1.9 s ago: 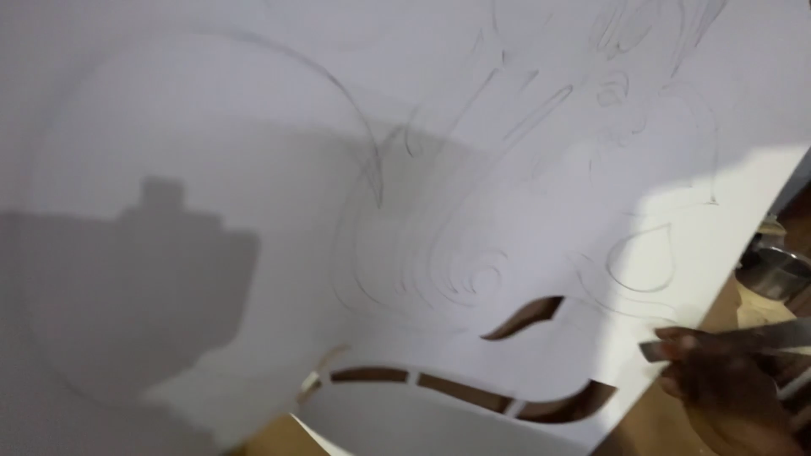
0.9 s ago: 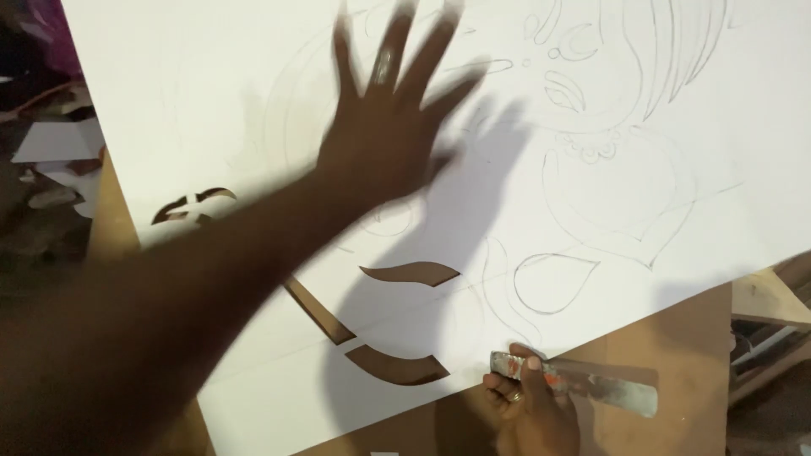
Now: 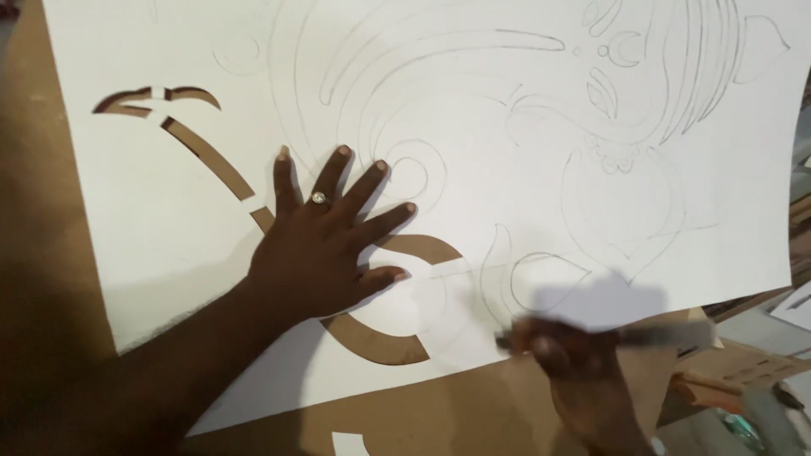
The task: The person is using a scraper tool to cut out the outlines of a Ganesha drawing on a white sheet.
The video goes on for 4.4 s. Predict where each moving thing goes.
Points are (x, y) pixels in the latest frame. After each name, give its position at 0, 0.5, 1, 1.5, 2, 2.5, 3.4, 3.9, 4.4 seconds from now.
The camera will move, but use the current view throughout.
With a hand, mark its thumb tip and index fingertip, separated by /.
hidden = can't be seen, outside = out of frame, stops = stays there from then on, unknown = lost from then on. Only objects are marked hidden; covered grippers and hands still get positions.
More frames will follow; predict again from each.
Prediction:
white sheet with Ganesha drawing: (418, 171) (392, 173) stops
flat metal scraper blade: (608, 337) (519, 203) (509, 212) (506, 208) (510, 206) (509, 207) (514, 198) (575, 248) (525, 256)
left hand: (401, 278)/(404, 209) (401, 285)/(417, 231) (405, 284)/(420, 231) stops
right hand: (527, 331)/(512, 324) (456, 235)/(458, 240) (459, 238)/(459, 242) (462, 237)/(460, 237) (466, 237)/(464, 239) (466, 236)/(467, 239) (475, 240)/(477, 242) (496, 252)/(495, 248) (461, 259)/(460, 259)

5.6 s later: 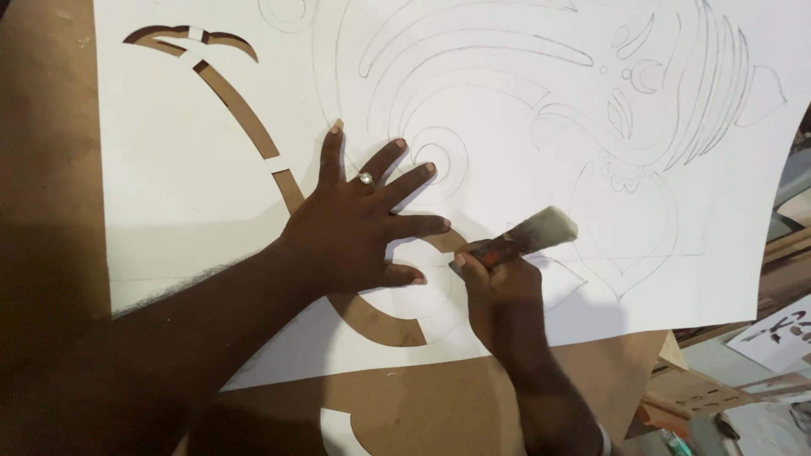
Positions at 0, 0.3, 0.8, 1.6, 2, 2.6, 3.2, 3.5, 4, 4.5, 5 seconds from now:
flat metal scraper blade: (514, 243) (519, 248) (526, 257) (530, 282) (529, 296) (523, 308) (561, 259) (562, 260) (553, 246) (548, 249) (553, 261)
right hand: (461, 258)/(461, 258) (464, 261)/(466, 261) (469, 265)/(468, 270) (471, 281)/(464, 300) (469, 291)/(459, 312) (473, 301)/(464, 311) (500, 258)/(496, 256) (500, 257)/(497, 257) (496, 254)/(493, 257) (494, 258)/(493, 262) (497, 266)/(493, 273)

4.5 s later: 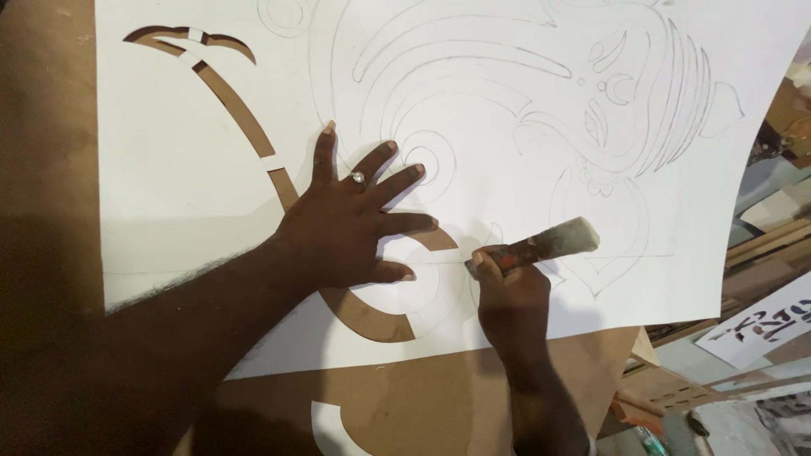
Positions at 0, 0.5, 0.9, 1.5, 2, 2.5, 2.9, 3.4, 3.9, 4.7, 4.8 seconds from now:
white sheet with Ganesha drawing: (423, 156) (423, 156) (423, 156) (423, 156) (423, 156) (423, 156) (423, 156) (437, 142) (420, 124) (400, 136) (400, 136)
flat metal scraper blade: (532, 250) (537, 262) (537, 274) (538, 290) (534, 300) (530, 315) (569, 350) (621, 354) (592, 341) (519, 326) (518, 324)
right hand: (481, 257)/(479, 261) (484, 265)/(479, 272) (484, 276)/(478, 284) (482, 293)/(483, 307) (478, 295)/(467, 306) (475, 306)/(462, 318) (515, 320)/(498, 323) (580, 336)/(609, 347) (538, 310)/(547, 304) (471, 297)/(462, 302) (470, 297)/(461, 304)

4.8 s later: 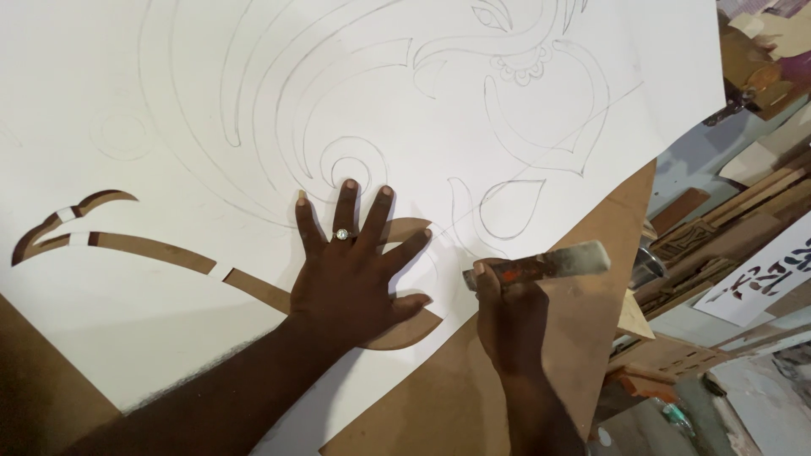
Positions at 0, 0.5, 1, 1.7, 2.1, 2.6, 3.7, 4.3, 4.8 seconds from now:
flat metal scraper blade: (537, 267) (537, 262) (533, 271) (531, 285) (529, 292) (524, 300) (510, 272) (506, 259) (507, 273)
right hand: (483, 265)/(479, 274) (478, 268)/(478, 281) (480, 276)/(470, 287) (477, 287)/(468, 291) (474, 292)/(465, 299) (471, 302)/(458, 313) (455, 272)/(451, 275) (454, 269)/(448, 277) (453, 279)/(447, 290)

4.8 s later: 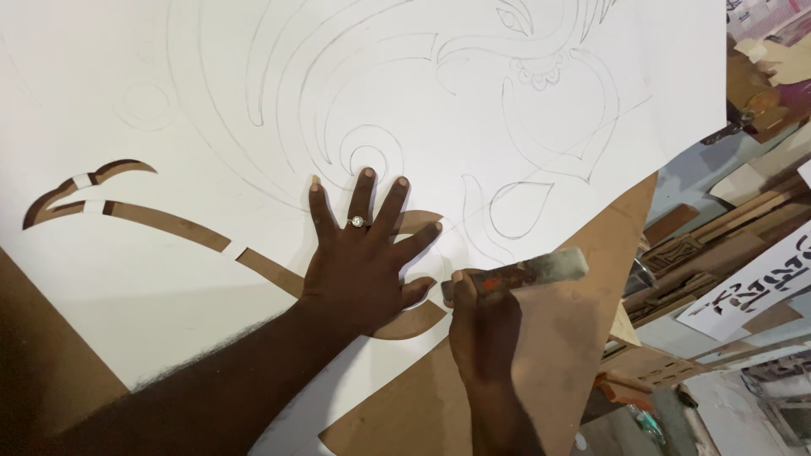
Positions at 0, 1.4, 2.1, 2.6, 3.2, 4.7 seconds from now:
flat metal scraper blade: (514, 276) (547, 307) (544, 314) (549, 241) (544, 262) (582, 322)
curved white paper cutout: hidden (452, 267) (454, 260) (439, 229) (448, 251) hidden
left hand: (430, 286)/(433, 221) (425, 286)/(435, 222) (420, 289)/(434, 222) (420, 288)/(434, 221) (421, 287)/(434, 222) (417, 275)/(425, 238)
right hand: (461, 277)/(454, 288) (489, 293)/(475, 300) (484, 285)/(467, 281) (509, 224)/(476, 212) (517, 252)/(484, 242) (514, 305)/(481, 295)

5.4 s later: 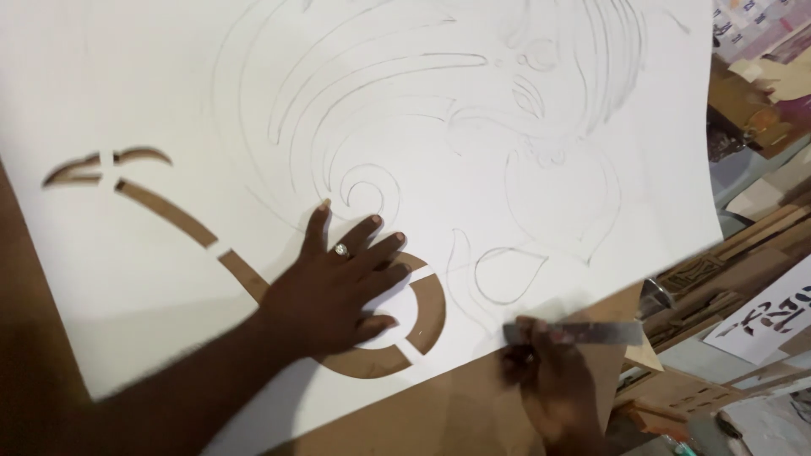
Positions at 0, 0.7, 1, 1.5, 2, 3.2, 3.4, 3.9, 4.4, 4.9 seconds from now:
white sheet with Ganesha drawing: (374, 177) (358, 186) stops
flat metal scraper blade: (574, 333) (554, 341) (561, 340) (499, 269) (492, 262) (473, 269) (468, 271) (452, 263) (551, 286) (606, 340)
left hand: (388, 319)/(394, 265) (390, 319)/(405, 274) (397, 321)/(411, 277) (395, 298)/(396, 277) (395, 297)/(396, 272) (391, 277)/(394, 250) (390, 275)/(394, 249) (391, 275)/(395, 254) (398, 292)/(405, 253) (402, 296)/(410, 252)
right hand: (542, 327)/(521, 327) (522, 335)/(501, 339) (527, 334)/(505, 343) (449, 273)/(446, 272) (439, 265)/(439, 269) (422, 281)/(418, 282) (418, 280)/(417, 281) (415, 279)/(418, 281) (497, 274)/(484, 278) (563, 314)/(545, 307)

